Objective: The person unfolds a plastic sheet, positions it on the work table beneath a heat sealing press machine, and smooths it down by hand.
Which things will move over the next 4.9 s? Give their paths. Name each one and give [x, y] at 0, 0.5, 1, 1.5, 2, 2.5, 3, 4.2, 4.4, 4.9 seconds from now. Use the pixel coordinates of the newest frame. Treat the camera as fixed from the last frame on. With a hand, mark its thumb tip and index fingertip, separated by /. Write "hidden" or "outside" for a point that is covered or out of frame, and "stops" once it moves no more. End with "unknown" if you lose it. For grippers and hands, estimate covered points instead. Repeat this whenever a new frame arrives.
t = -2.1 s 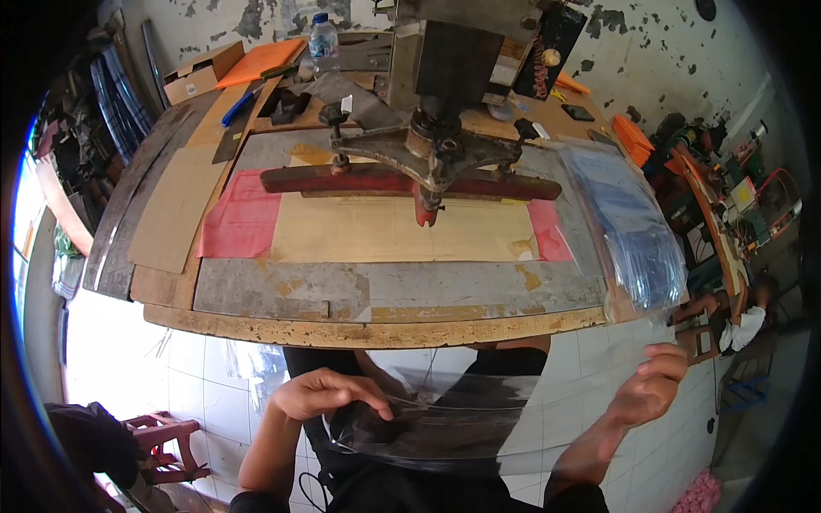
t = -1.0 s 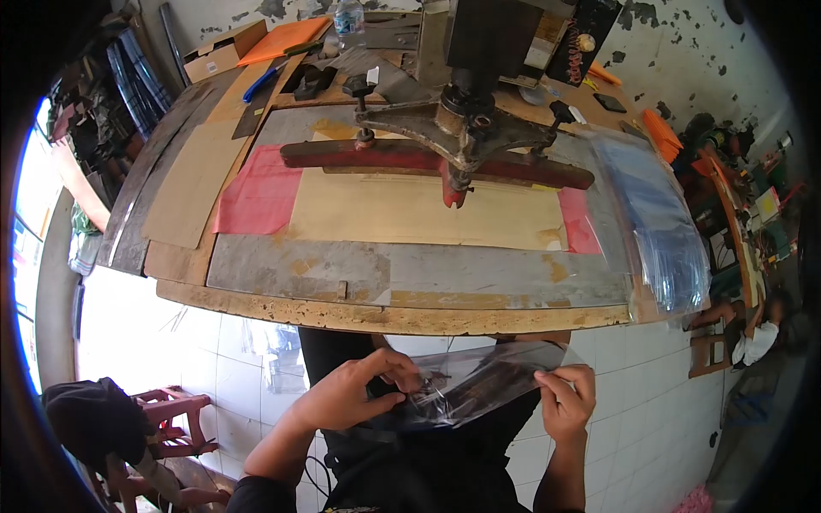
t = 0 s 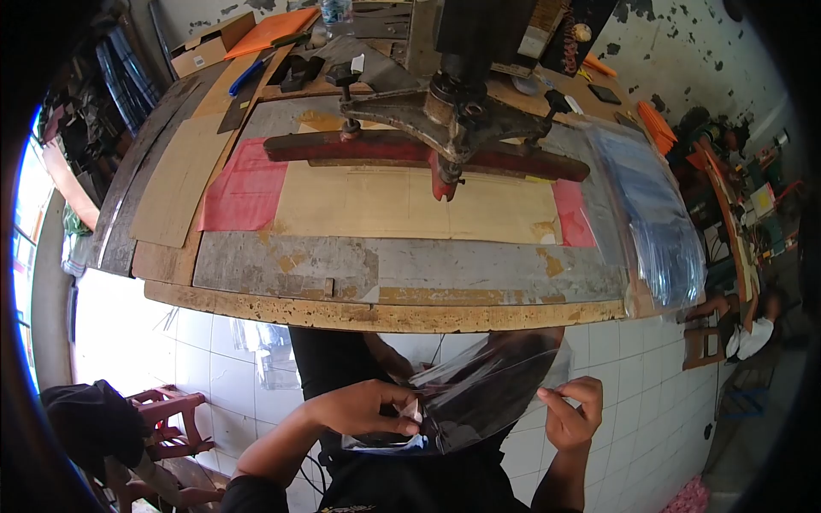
clear plastic sheet: [468, 398] [460, 396] [452, 395] [456, 414] [448, 445] [465, 421] [448, 439] [447, 428] [460, 410] [467, 366]
left hand: [415, 435]/[417, 419] [371, 435]/[391, 413] [346, 404]/[358, 390] [377, 411]/[400, 430] [398, 458]/[411, 451] [445, 434]/[453, 425] [466, 403]/[463, 388] [453, 400]/[459, 385] [428, 405]/[418, 393] [347, 306]/[346, 292]
right hand: [544, 393]/[540, 391] [547, 384]/[538, 381] [520, 413]/[507, 415] [504, 428]/[500, 432] [533, 415]/[530, 412] [544, 389]/[533, 381] [486, 404]/[491, 377] [467, 391]/[471, 376] [496, 381]/[499, 368] [556, 287]/[554, 291]

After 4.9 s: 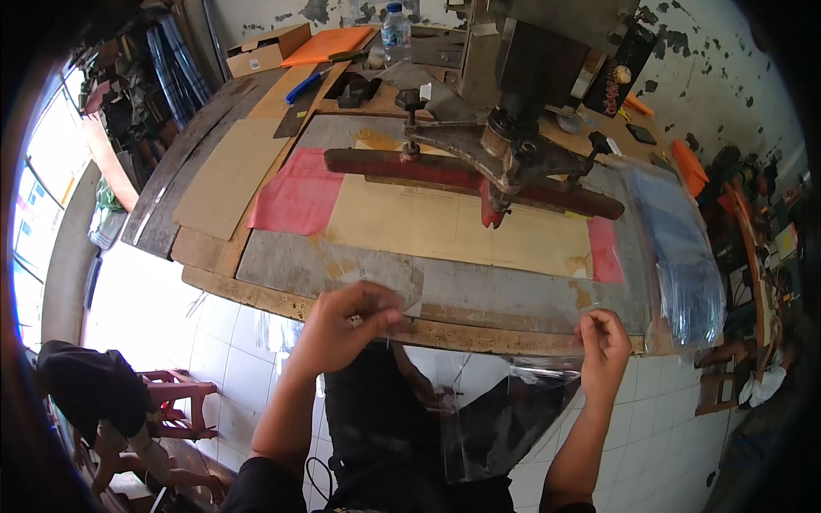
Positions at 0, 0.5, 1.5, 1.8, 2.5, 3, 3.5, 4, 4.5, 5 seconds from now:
clear plastic sheet: [498, 382] [500, 368] [513, 375] [495, 381] [505, 375] [496, 373] [500, 377] [498, 376] [501, 378] [509, 379]
left hand: [393, 314]/[393, 301] [396, 293]/[396, 264] [396, 292]/[396, 260] [395, 293]/[395, 262] [394, 296]/[396, 266] [392, 289]/[394, 264] stops
right hand: [586, 316]/[584, 319] [577, 299]/[574, 302] [587, 310]/[586, 295] [587, 309]/[584, 297] [589, 310]/[584, 300] [585, 320]/[582, 303] [586, 322]/[585, 310] [597, 328]/[592, 323] [591, 334]/[594, 328] [589, 323]/[599, 325]

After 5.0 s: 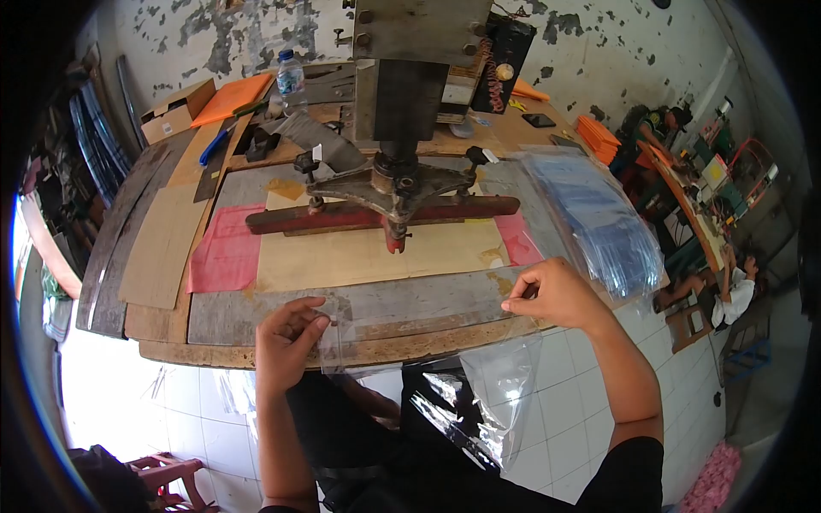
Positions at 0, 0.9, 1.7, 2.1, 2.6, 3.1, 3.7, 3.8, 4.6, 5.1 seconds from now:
clear plastic sheet: [446, 374] [445, 372] [446, 369] [427, 371] [423, 367] [430, 344] [432, 332] [429, 330] [427, 300] [424, 296]
left hand: [325, 320]/[321, 302] [322, 320]/[319, 301] [321, 318]/[317, 299] [321, 318]/[314, 297] [321, 315]/[318, 294] [320, 273]/[318, 264] [332, 292]/[326, 266] [342, 302]/[328, 262] [335, 285]/[327, 246] [335, 283]/[327, 243]
right hand: [506, 308]/[518, 307] [510, 299]/[526, 289] [517, 298]/[520, 286] [503, 276]/[507, 270] [497, 273]/[500, 270] [475, 246]/[477, 240] [474, 243]/[472, 241] [482, 251]/[472, 242] [481, 237]/[465, 224] [479, 235]/[463, 221]

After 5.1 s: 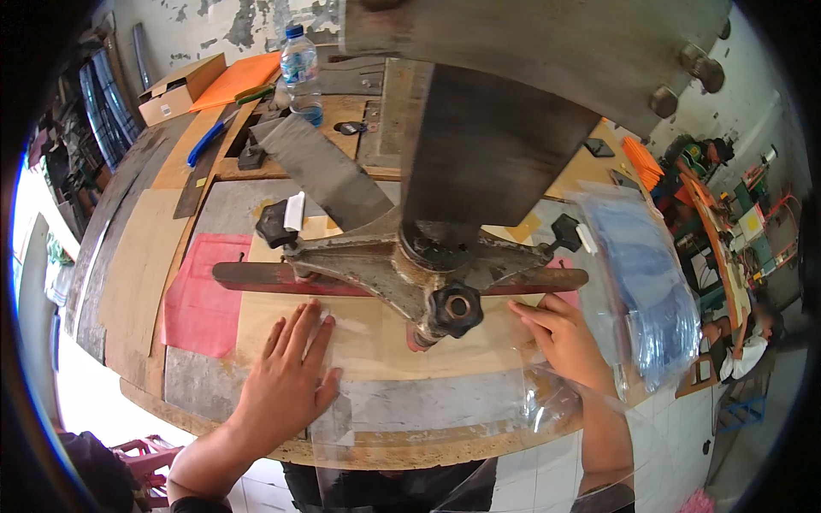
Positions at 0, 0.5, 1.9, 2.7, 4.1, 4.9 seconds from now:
left hand: [332, 375]/[324, 321] [322, 377]/[329, 327] [320, 375]/[328, 334] [319, 373]/[325, 335] [319, 362]/[323, 325] [300, 417]/[297, 382]
right hand: [528, 325]/[511, 304] [526, 323]/[512, 302] [529, 323]/[511, 300] [531, 326]/[512, 300] [531, 326]/[516, 303] [587, 369]/[585, 354]

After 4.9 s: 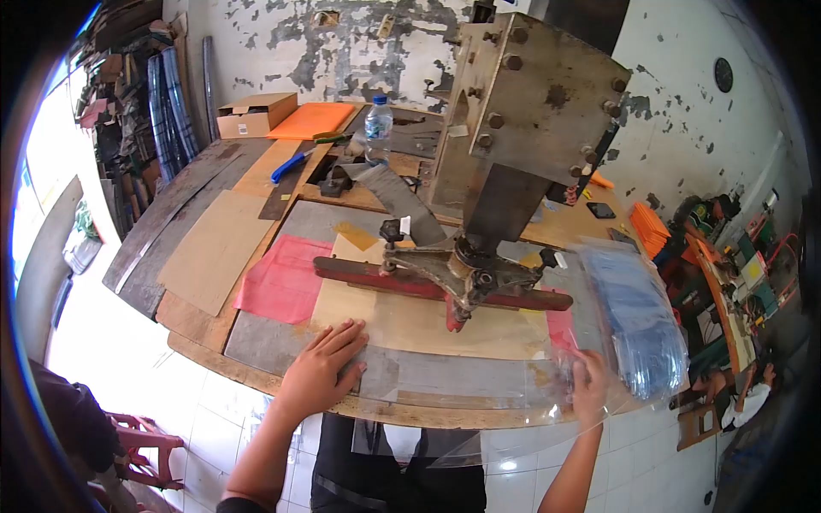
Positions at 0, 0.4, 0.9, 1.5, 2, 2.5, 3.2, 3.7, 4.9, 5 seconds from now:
left hand: [362, 367]/[366, 340] [343, 359]/[343, 348] [330, 357]/[332, 353] [327, 356]/[330, 356] [327, 357]/[330, 360] [327, 357]/[331, 359] [327, 356]/[331, 360] [328, 357]/[330, 360] stops
right hand: [576, 363]/[573, 352] [595, 365]/[596, 361] [602, 367]/[602, 362] [601, 367]/[601, 365] [603, 368]/[601, 365] [602, 369]/[601, 366] [601, 368]/[598, 367] [602, 367]/[599, 366] [582, 360]/[583, 354] [574, 349]/[571, 346]

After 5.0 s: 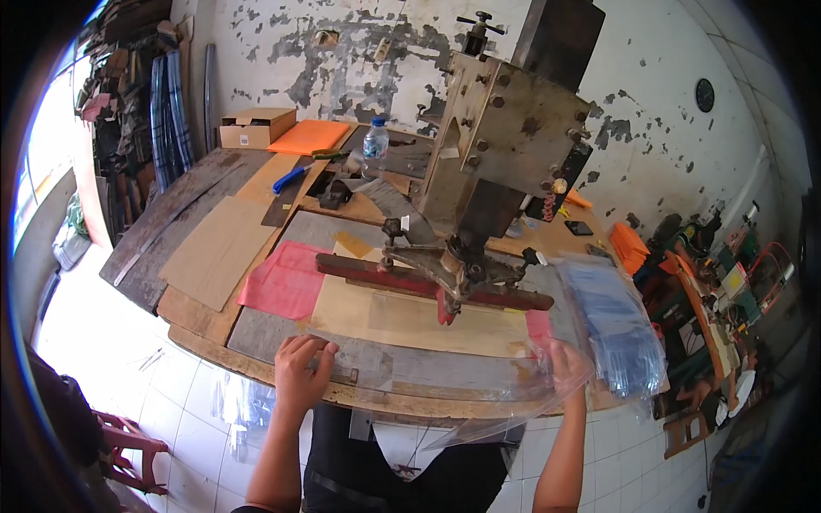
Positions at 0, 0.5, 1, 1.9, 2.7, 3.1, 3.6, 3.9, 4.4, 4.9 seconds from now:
clear plastic sheet: [459, 372] [456, 382] [463, 381] [444, 385] [433, 386] [433, 385] [432, 388] [434, 388] [432, 388] [453, 405]
left hand: [331, 348]/[328, 350] [332, 348]/[328, 352] [344, 349]/[339, 340] [351, 336]/[351, 323] [342, 332]/[339, 316] [342, 331]/[340, 315] [342, 333]/[338, 316] [342, 332]/[340, 316] [337, 330]/[341, 317] [342, 347]/[334, 328]
right hand: [553, 344]/[550, 343] [536, 346]/[534, 345] [557, 364]/[552, 364] [539, 365]/[536, 367] [528, 364]/[524, 365] [527, 365]/[523, 366] [527, 364]/[523, 365] [527, 364]/[523, 366] [527, 364]/[523, 366] [527, 371]/[524, 372]

